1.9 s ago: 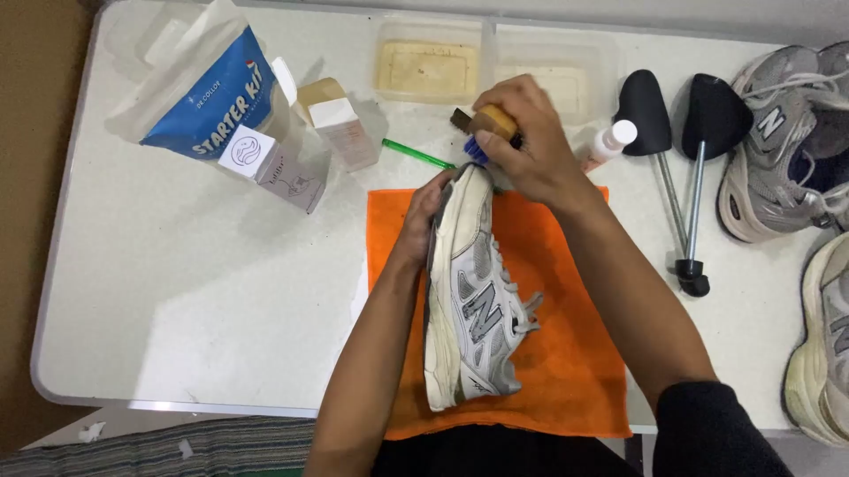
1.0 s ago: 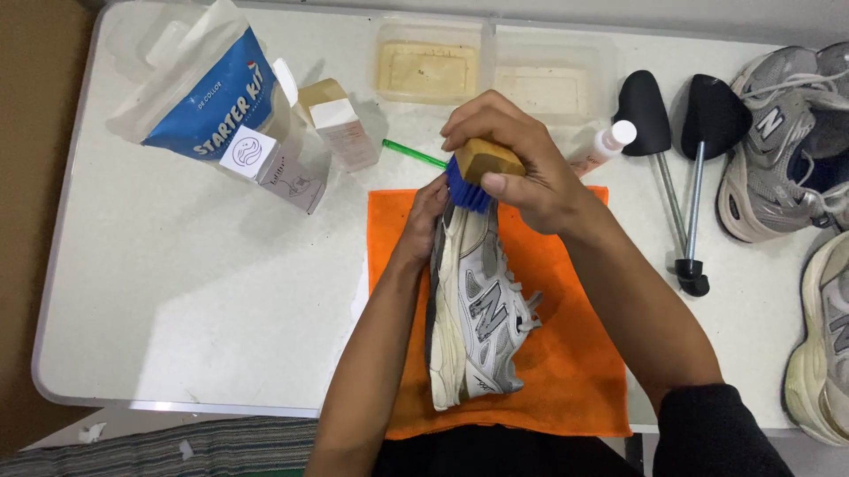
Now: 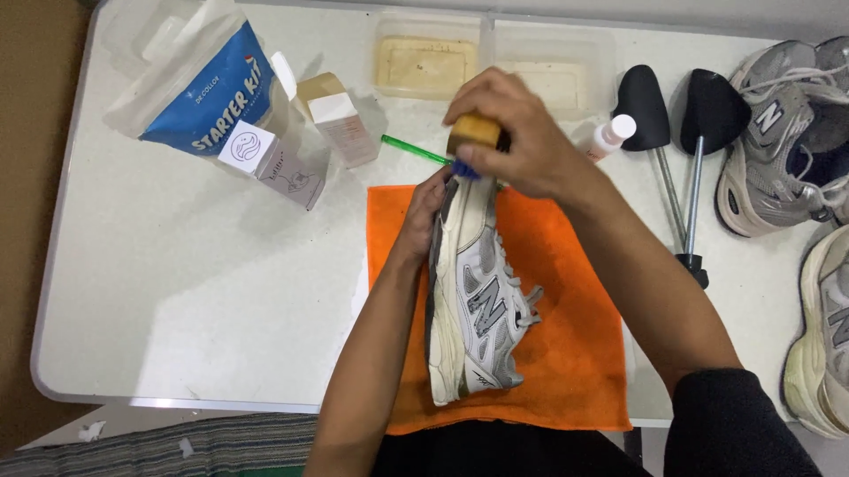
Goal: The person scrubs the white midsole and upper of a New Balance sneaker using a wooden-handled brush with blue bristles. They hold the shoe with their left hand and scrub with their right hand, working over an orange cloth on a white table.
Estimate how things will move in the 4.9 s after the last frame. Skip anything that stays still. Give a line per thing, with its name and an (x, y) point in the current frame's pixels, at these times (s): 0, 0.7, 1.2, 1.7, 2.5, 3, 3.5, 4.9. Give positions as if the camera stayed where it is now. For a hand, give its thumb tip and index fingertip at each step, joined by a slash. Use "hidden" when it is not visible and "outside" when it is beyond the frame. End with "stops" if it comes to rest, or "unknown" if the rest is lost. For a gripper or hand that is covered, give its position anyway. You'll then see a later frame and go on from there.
grey and white New Balance sneaker: (475, 294) (476, 295) (477, 363) (457, 274) (505, 337) (484, 312) (480, 282) (469, 300)
wooden brush with blue bristles: (475, 138) (468, 171) (434, 277) (486, 359) (609, 318) (616, 331) (615, 305) (490, 214)
left hand: (443, 187)/(470, 165) (443, 186)/(469, 172) (454, 182)/(467, 169) (424, 190)/(459, 164) (442, 453)/(504, 318) (444, 211)/(488, 212) (449, 229)/(446, 175) (441, 215)/(450, 159)
right hand: (462, 148)/(448, 120) (446, 203)/(435, 151) (429, 324)/(406, 286) (487, 441)/(445, 368) (668, 304)/(549, 246) (662, 338)/(569, 260) (611, 320)/(576, 268) (458, 275)/(458, 218)

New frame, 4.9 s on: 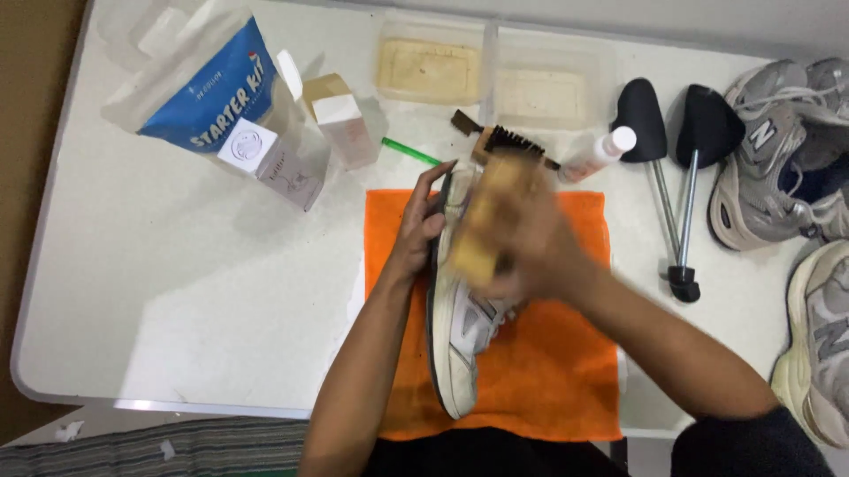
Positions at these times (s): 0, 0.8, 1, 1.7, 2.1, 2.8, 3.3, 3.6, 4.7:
grey and white New Balance sneaker: (467, 305) (476, 295) (484, 284) (486, 289) (482, 289) (478, 282) (477, 262) (471, 271) (471, 288)
wooden brush with blue bristles: (492, 220) (480, 202) (494, 158) (497, 158) (490, 155) (450, 37) (438, 55) (480, 22) (475, 158)
left hand: (442, 219)/(451, 163) (437, 222)/(446, 168) (450, 225)/(456, 164) (457, 230)/(461, 168) (453, 225)/(458, 169) (434, 224)/(450, 168) (438, 219)/(455, 166) (424, 224)/(448, 168) (427, 223)/(444, 167)
right hand: (458, 279)/(460, 222) (449, 255)/(440, 205) (474, 176)/(471, 137) (477, 189)/(470, 150) (473, 173)/(465, 133) (420, 61)/outside (416, 78)/outside (441, 52)/outside (453, 188)/(451, 124)

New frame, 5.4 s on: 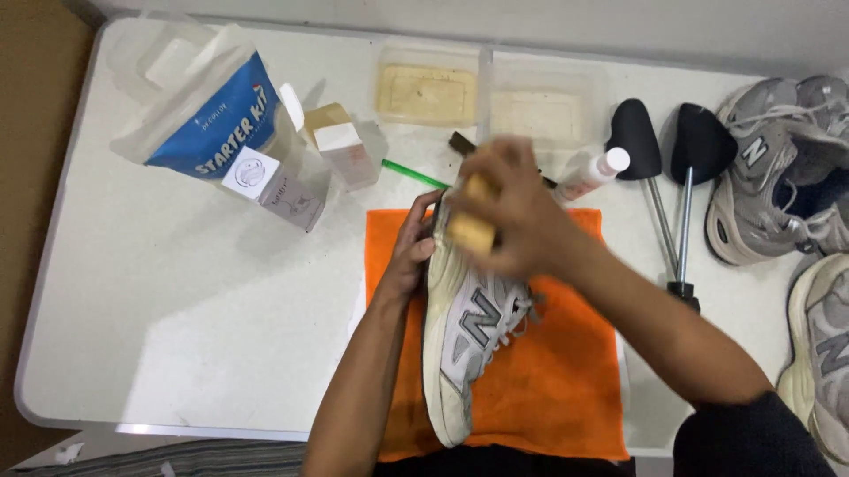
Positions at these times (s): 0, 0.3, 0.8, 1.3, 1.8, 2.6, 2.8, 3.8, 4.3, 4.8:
grey and white New Balance sneaker: (471, 311) (475, 311) (469, 323) (489, 334) (488, 340) (485, 329) (458, 351) (473, 327) (458, 395) (473, 328)
wooden brush with blue bristles: (474, 216) (482, 199) (470, 240) (509, 199) (504, 234) (507, 204) (475, 276) (481, 247) (447, 321) (482, 242)
left hand: (431, 242)/(444, 193) (433, 242)/(443, 195) (432, 246)/(446, 193) (463, 293)/(474, 206) (463, 294)/(470, 208) (454, 280)/(466, 202) (427, 265)/(449, 202) (433, 254)/(448, 204) (436, 257)/(449, 210) (433, 261)/(451, 205)
right hand: (455, 253)/(448, 208) (464, 232)/(460, 183) (450, 292)/(443, 245) (498, 215)/(478, 178) (486, 273)/(464, 225) (484, 236)/(480, 191) (459, 322)/(450, 271) (455, 287)/(467, 232) (428, 372)/(420, 341) (456, 290)/(451, 249)

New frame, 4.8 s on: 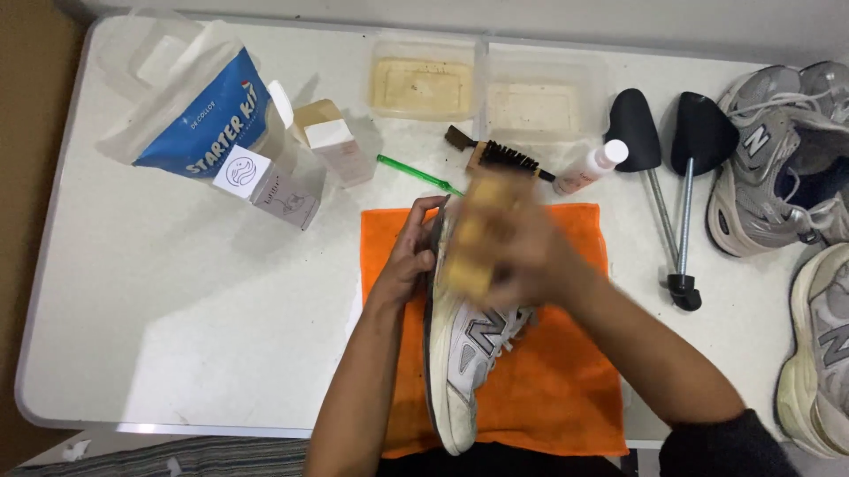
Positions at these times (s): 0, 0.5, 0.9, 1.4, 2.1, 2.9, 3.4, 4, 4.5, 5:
grey and white New Balance sneaker: (471, 325) (473, 317) (471, 324) (475, 318) (458, 373) (475, 323) stops
wooden brush with blue bristles: (478, 238) (492, 214) (487, 253) (492, 226) (456, 302) (491, 189) (472, 218) (494, 193) (486, 213) (489, 192)
right hand: (452, 288)/(446, 246) (460, 248)/(464, 205) (463, 290)/(460, 248) (463, 260)/(466, 219) (437, 350)/(427, 322) (459, 225)/(464, 198) (450, 264)/(453, 234) (464, 236)/(483, 200) (465, 260)/(476, 228) (460, 219)/(474, 177)

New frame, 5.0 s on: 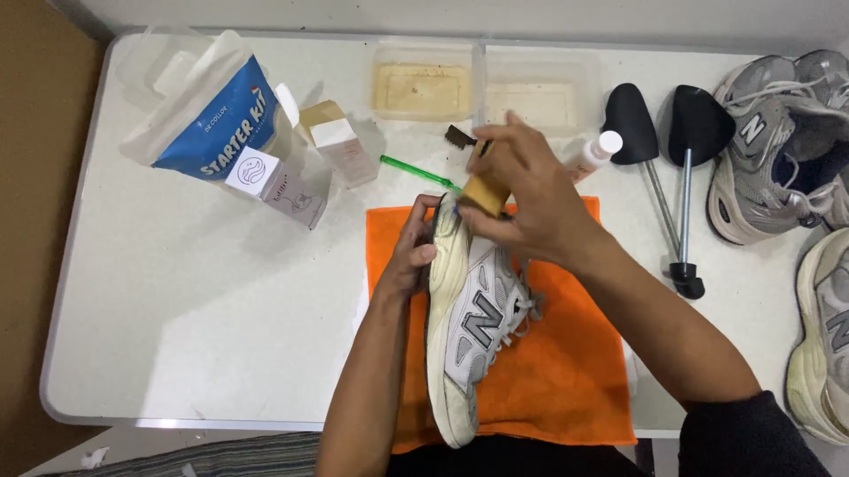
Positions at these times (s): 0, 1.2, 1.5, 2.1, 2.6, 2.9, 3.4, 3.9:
grey and white New Balance sneaker: (474, 313) (476, 320) (479, 315) (477, 315) (479, 314) (478, 314) (467, 329) (475, 317)
wooden brush with blue bristles: (486, 183) (459, 227) (466, 203) (470, 168) (446, 209) (477, 181) (479, 254) (477, 232)
right hand: (459, 210)/(470, 169) (435, 273)/(440, 219) (449, 247)/(440, 195) (456, 204)/(449, 156) (430, 256)/(412, 208) (458, 216)/(454, 171) (468, 304)/(455, 261) (454, 274)/(449, 228)

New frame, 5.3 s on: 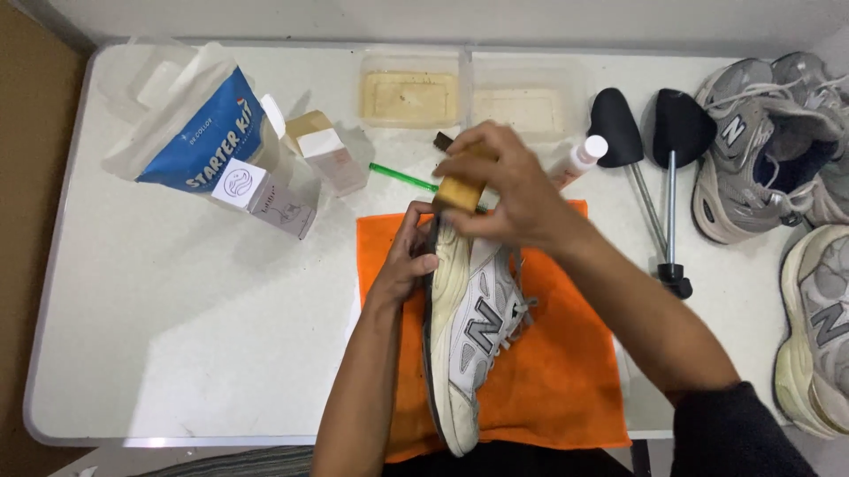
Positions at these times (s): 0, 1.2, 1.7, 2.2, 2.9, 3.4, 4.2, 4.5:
grey and white New Balance sneaker: (474, 321) (473, 320) (473, 321) (469, 320) (456, 346) (467, 326) (454, 346) (453, 347)
wooden brush with blue bristles: (463, 183) (443, 202) (456, 210) (456, 194) (458, 284) (479, 255) (453, 280) (435, 269)
left hand: (439, 260)/(439, 215) (438, 259)/(435, 206) (438, 259)/(438, 210) (432, 261)/(436, 210) (424, 253)/(434, 208) (433, 252)/(438, 212) (419, 240)/(432, 214) (415, 244)/(430, 222)
right hand: (447, 220)/(440, 173) (426, 237)/(415, 192) (438, 241)/(426, 199) (443, 216)/(434, 174) (450, 342)/(429, 300) (458, 296)/(455, 248) (435, 335)/(427, 296) (421, 310)/(409, 277)

